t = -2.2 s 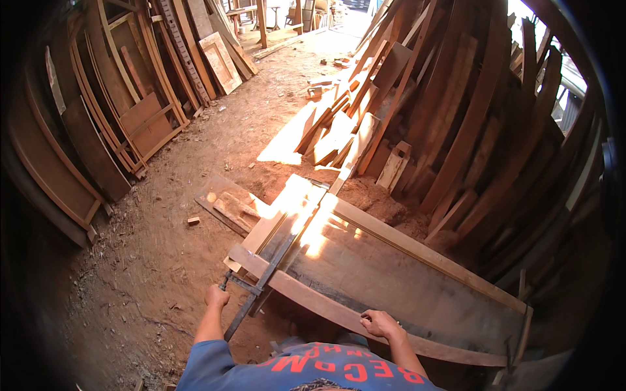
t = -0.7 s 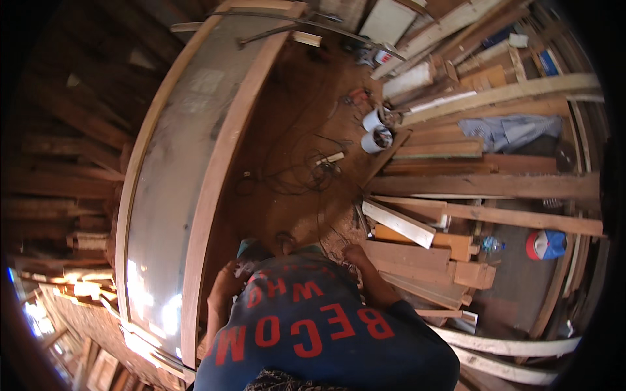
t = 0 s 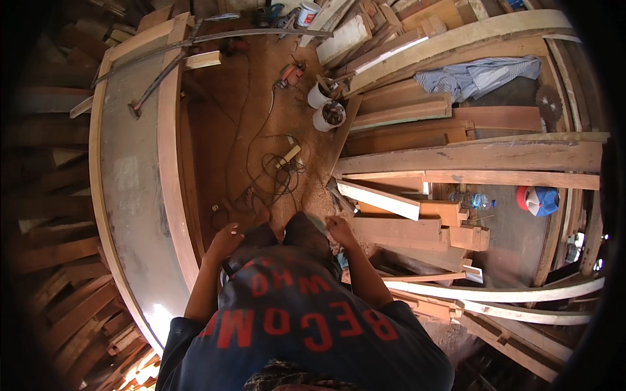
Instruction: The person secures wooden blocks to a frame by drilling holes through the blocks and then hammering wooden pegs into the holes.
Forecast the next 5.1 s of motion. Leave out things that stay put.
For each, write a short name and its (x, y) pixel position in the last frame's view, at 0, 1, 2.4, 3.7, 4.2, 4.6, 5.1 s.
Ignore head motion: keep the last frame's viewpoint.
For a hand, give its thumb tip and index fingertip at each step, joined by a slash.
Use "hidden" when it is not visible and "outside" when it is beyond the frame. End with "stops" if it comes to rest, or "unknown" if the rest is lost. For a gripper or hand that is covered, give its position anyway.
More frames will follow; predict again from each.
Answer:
left hand: (242, 235)/(237, 225) (248, 254)/(251, 258) (236, 253)/(238, 256) (232, 255)/(233, 252) (225, 256)/(223, 254) (230, 248)/(230, 249) (222, 243)/(218, 245)
right hand: (324, 222)/(325, 224) (362, 219)/(360, 221) (348, 202)/(347, 203) (339, 204)/(342, 210) (323, 219)/(325, 217) (331, 226)/(332, 229) (331, 251)/(332, 254)

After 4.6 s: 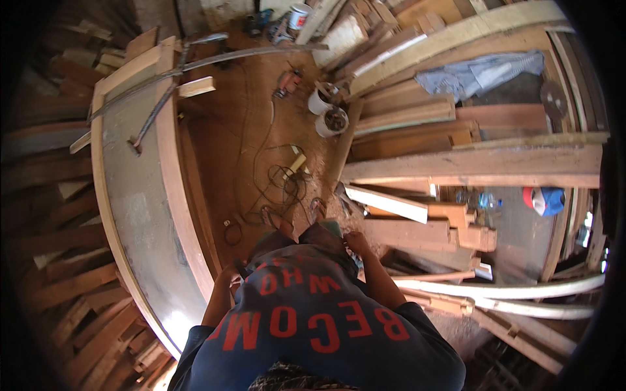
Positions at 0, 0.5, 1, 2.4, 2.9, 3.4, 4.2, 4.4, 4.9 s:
teal corded electric drill: (357, 262) (357, 262) (357, 262) (357, 262) (355, 263) (316, 296) (261, 219) (250, 181) (212, 46)
left hand: (246, 266)/(245, 267) (238, 262)/(233, 264) (270, 274)/(263, 276) (308, 342)/(290, 337) (314, 339)/(296, 337) (297, 291)/(313, 284) (246, 230)/(268, 220) (232, 203)/(221, 181) (223, 32)/(211, 37)
right hand: (341, 237)/(342, 239) (343, 261)/(343, 263) (346, 273)/(346, 272) (337, 253)/(338, 247) (363, 269)/(365, 267) (351, 304)/(348, 298) (280, 248)/(284, 228) (276, 214)/(279, 195) (243, 81)/(246, 67)

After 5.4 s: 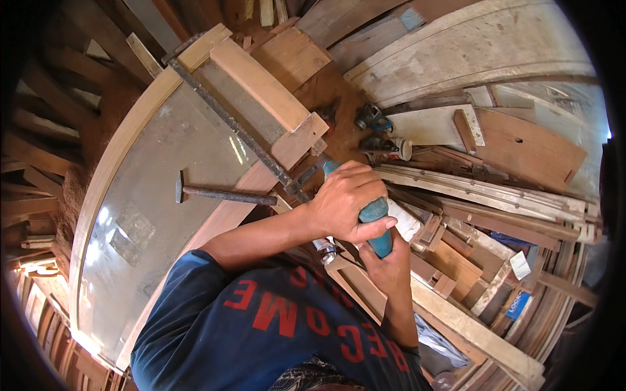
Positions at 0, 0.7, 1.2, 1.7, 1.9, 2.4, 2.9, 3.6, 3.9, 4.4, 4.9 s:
teal corded electric drill: (368, 209) (351, 141) (348, 134) (348, 132) (346, 130) (340, 125) (341, 121) (339, 122) (337, 124) (338, 131) (337, 123)
left hand: (390, 226)/(377, 200) (372, 153)/(360, 136) (369, 148)/(360, 131) (370, 144)/(358, 127) (368, 143)/(356, 125) (367, 142)/(350, 120) (365, 139)/(349, 115) (360, 144)/(345, 119) (358, 147)/(343, 120) (351, 145)/(338, 124) (353, 136)/(343, 120)
right hand: (360, 241)/(371, 228) (358, 189)/(368, 179) (358, 183)/(367, 174) (359, 180)/(369, 171) (360, 174)/(372, 167) (361, 169)/(377, 159) (364, 168)/(375, 155) (365, 166)/(372, 151) (364, 164)/(371, 152) (360, 162)/(366, 150) (360, 163)/(370, 154)

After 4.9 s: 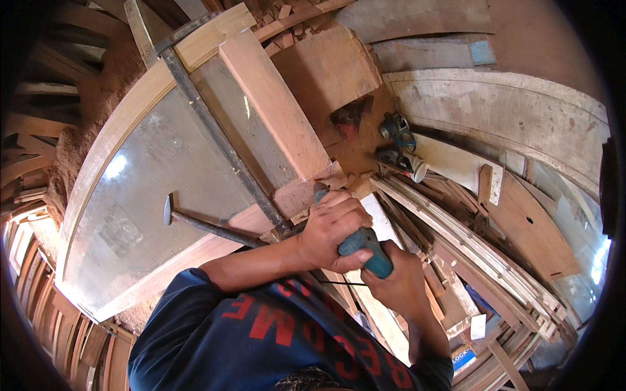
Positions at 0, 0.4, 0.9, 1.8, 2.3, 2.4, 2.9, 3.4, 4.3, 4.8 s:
teal corded electric drill: (358, 239) (376, 257) (376, 255) (373, 247) (366, 239) (365, 239) (359, 214) (399, 255) outside outside
left hand: (369, 254)/(367, 224) (391, 275)/(388, 241) (390, 271)/(385, 238) (386, 260)/(383, 225) (376, 255)/(374, 219) (376, 253)/(374, 218) (366, 221)/(361, 200) (419, 272)/(406, 247) outside outside
right hand: (365, 267)/(380, 255) (375, 279)/(389, 274) (373, 276)/(387, 269) (378, 268)/(390, 254) (376, 261)/(390, 249) (375, 259)/(390, 247) (364, 239)/(379, 226) (396, 282)/(412, 263) (237, 12)/(261, 10) (233, 14)/(266, 13)

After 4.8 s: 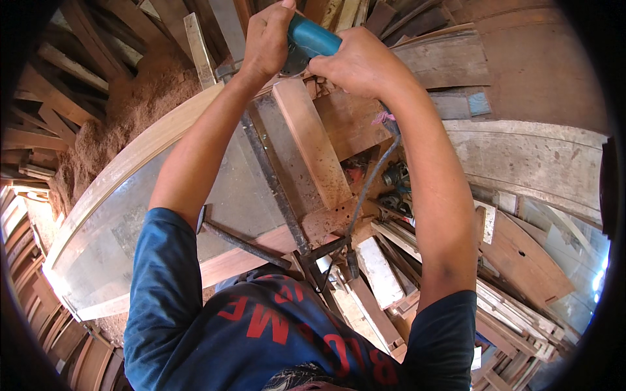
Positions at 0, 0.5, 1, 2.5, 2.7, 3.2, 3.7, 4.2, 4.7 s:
teal corded electric drill: (305, 40) (311, 38) (305, 40) (309, 43) (320, 30) (318, 36) (312, 36) stops
left hand: (286, 4)/(295, 21) (287, 3)/(293, 20) (282, 8)/(287, 24) (294, 4)/(292, 29) outside/(302, 18) outside/(303, 24) outside/(296, 23) outside/(292, 21) outside/(288, 20)
right hand: (315, 68)/(335, 73) (322, 68)/(338, 73) (313, 68)/(336, 70) (315, 68)/(330, 74) (326, 61)/(342, 68) (328, 68)/(341, 70) (325, 70)/(339, 65) (323, 60)/(342, 66) (325, 62)/(344, 66)

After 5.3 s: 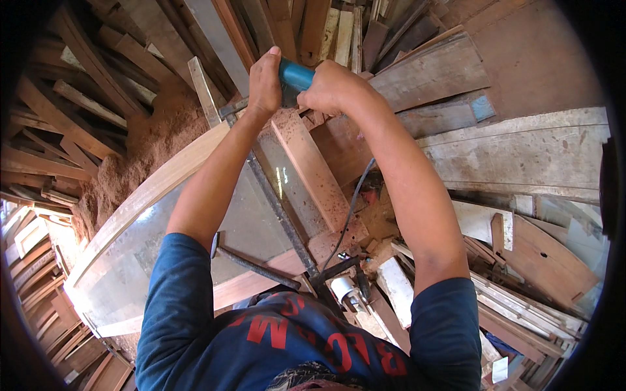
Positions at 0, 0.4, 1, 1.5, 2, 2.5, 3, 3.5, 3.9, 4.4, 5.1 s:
teal corded electric drill: (292, 77) (290, 88) (335, 51) (358, 292) (145, 345) (114, 357) (105, 366) (98, 361) (87, 350) (85, 342) (84, 342)
left hand: (273, 48)/(276, 67) (276, 57)/(277, 72) (252, 12)/(276, 15) (316, 357)/(327, 353) (234, 343)/(232, 329) (202, 363)/(201, 360) (145, 378)/(144, 373) (95, 368)/(92, 362) (81, 352)/(84, 351) (79, 343)/(82, 343) (79, 343)/(81, 342)
right hand: (307, 99)/(324, 98) (302, 106)/(317, 101) (352, 90)/(368, 98) (365, 328)/(364, 286) (179, 364)/(179, 359) (124, 364)/(122, 358) (112, 370)/(109, 365) (105, 360)/(102, 356) (93, 354)/(91, 349) (88, 345)/(86, 342) (86, 345)/(84, 341)

